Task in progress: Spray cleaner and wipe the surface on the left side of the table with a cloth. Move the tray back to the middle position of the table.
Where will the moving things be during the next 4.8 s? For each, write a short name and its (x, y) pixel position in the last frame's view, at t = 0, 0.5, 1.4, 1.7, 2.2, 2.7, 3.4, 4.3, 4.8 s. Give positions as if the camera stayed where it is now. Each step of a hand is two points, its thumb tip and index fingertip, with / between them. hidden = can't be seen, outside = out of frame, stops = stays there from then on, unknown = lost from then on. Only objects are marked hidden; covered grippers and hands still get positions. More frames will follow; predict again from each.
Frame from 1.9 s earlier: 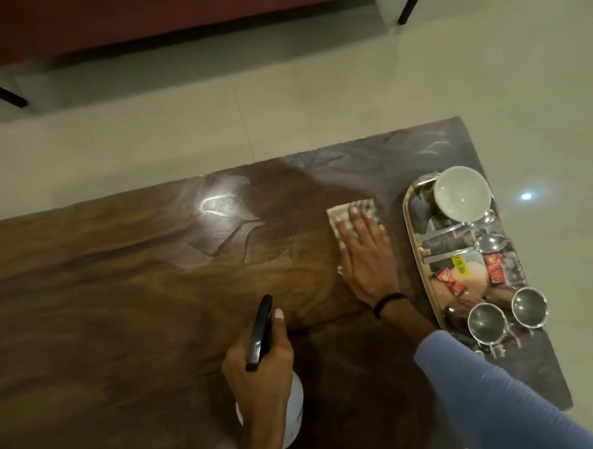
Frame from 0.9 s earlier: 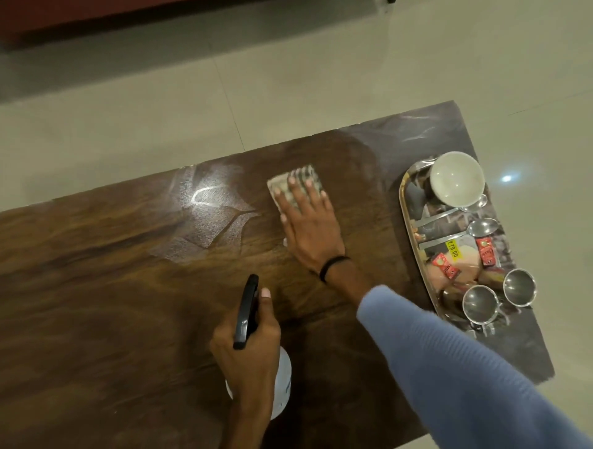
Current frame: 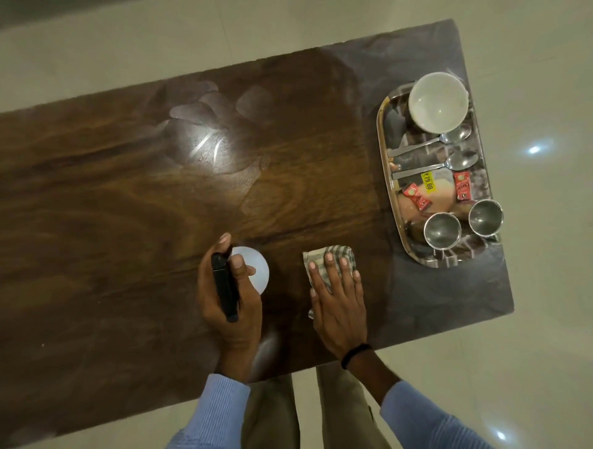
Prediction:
printed serving tray with bowl, cups, spoons and candies: (435, 174) (435, 174) (435, 179) (435, 179) (392, 161) (223, 161) (138, 200) (147, 201) (144, 202)
left hand: (235, 254)/(226, 241) (264, 283)/(203, 276) (393, 86)/(393, 87) (403, 91)/(405, 94) (304, 100)/(315, 99) (102, 165)/(106, 169) (42, 241)/(38, 238) (47, 239)/(47, 223) (46, 240)/(45, 222)
right hand: (315, 292)/(316, 261) (334, 295)/(342, 264) (459, 255)/(457, 252) (457, 257)/(461, 250) (464, 218)/(460, 212) (326, 164)/(316, 157) (231, 172)/(224, 163) (232, 172)/(238, 171) (230, 172)/(235, 172)

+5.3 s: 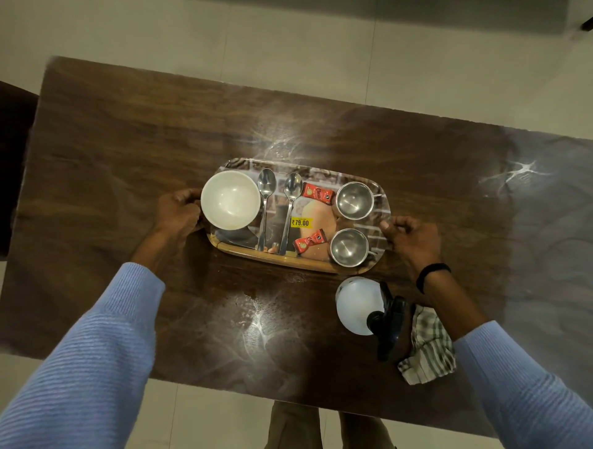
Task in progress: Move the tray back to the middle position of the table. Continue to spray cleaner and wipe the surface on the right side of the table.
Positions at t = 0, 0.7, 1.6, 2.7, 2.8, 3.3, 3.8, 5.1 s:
white spray bottle with black trigger: (367, 311) (367, 311) (367, 311) (453, 384) (459, 384) (458, 387) (464, 386) (481, 381)
checked cloth: (429, 347) (429, 347) (433, 338) (507, 393) (507, 392) (579, 417) (527, 400) (570, 333)
left hand: (203, 212)/(207, 196) (203, 215)/(204, 201) (411, 342)/(370, 282) (548, 376)/(518, 388) (556, 377)/(525, 389) (550, 373)/(530, 386) (572, 370)/(526, 367) (585, 353)/(547, 360)
right hand: (380, 222)/(384, 223) (382, 223)/(385, 221) (406, 340)/(440, 322) (505, 398)/(529, 389) (507, 400)/(529, 388) (578, 413)/outside (522, 410)/(549, 393) (566, 333)/(592, 323)

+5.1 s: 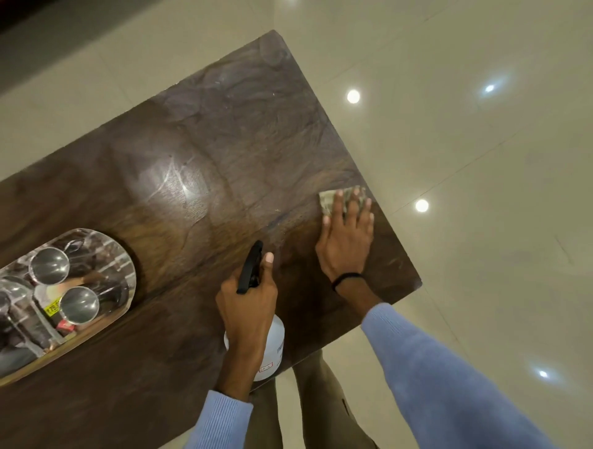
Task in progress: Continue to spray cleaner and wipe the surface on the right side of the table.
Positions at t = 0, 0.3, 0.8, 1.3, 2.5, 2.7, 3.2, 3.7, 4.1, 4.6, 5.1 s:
white spray bottle with black trigger: (254, 322) (246, 319) (225, 305) (220, 293) (226, 268) (228, 261) (224, 236) (224, 218) (213, 230) (205, 215) (200, 223)
checked cloth: (343, 212) (327, 249) (302, 235) (276, 214) (277, 186) (314, 142) (320, 158) (320, 156) (273, 91) (275, 68) (274, 47)
left hand: (269, 256)/(270, 274) (266, 254)/(266, 274) (246, 239)/(249, 258) (236, 227)/(240, 248) (232, 196)/(241, 225) (233, 193)/(242, 220) (231, 168)/(240, 197) (232, 150)/(237, 179) (216, 169)/(220, 184) (206, 154)/(212, 175) (202, 161)/(209, 181)
right hand: (328, 219)/(343, 194) (321, 266)/(323, 236) (298, 254)/(293, 224) (273, 232)/(269, 203) (281, 206)/(267, 177) (303, 152)/(311, 125) (313, 172)/(317, 146) (310, 168)/(317, 144) (263, 104)/(269, 75) (262, 79)/(271, 52) (263, 50)/(271, 28)

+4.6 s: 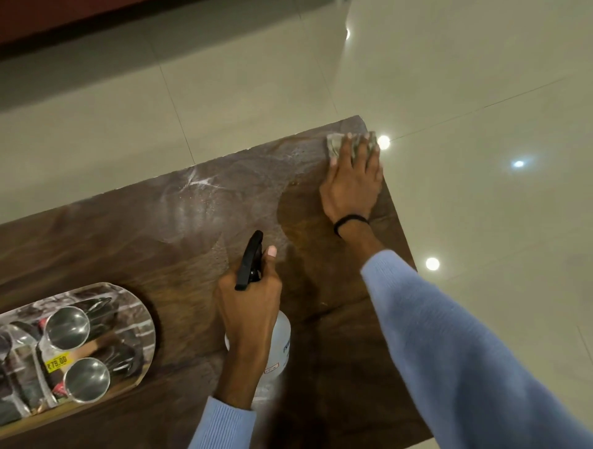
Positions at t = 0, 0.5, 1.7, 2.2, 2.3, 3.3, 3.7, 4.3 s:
white spray bottle with black trigger: (256, 319) (248, 326) (206, 357) (184, 370) (183, 372) (186, 374) (223, 380) (213, 405)
checked cloth: (352, 155) (356, 134) (273, 192) (267, 165) (219, 172) (288, 189) (349, 229) (315, 229)
left hand: (271, 248)/(271, 269) (264, 253)/(266, 274) (215, 278)/(220, 296) (194, 288)/(195, 307) (194, 290)/(195, 307) (191, 295)/(196, 303) (236, 297)/(240, 315) (216, 316)/(222, 325)
right hand: (337, 163)/(352, 138) (344, 136)/(356, 115) (262, 211)/(267, 180) (255, 178)/(261, 146) (218, 189)/(209, 156) (282, 204)/(284, 174) (343, 245)/(342, 215) (306, 245)/(300, 214)

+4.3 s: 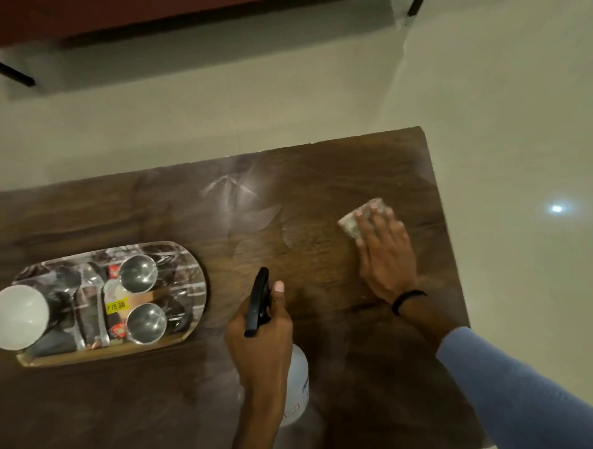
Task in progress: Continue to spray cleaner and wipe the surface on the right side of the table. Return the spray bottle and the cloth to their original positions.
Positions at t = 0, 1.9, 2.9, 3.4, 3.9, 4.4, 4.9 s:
white spray bottle with black trigger: (270, 359) outside outside outside outside hidden hidden
checked cloth: (368, 224) (396, 341) (411, 339) (277, 399) outside outside hidden
left hand: (280, 281)/(283, 291) (225, 371)/(227, 380) (243, 442)/outside outside outside unknown
right hand: (357, 238)/(356, 208) (384, 354)/(384, 321) (389, 345)/(410, 320) (282, 430)/(274, 389) outside outside unknown

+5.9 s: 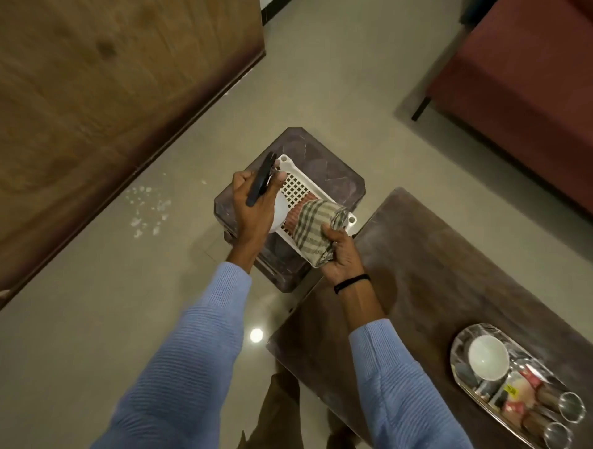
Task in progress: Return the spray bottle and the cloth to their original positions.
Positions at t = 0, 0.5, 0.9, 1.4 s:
white spray bottle with black trigger: (267, 201) (275, 187) stops
checked cloth: (320, 231) (312, 216) stops
left hand: (283, 179)/(268, 181) (288, 171)/(276, 172) (291, 177)/(280, 170) (284, 186)/(273, 174)
right hand: (317, 230)/(315, 216) (310, 213)/(317, 209) (313, 216)/(329, 213) (297, 224)/(311, 207)

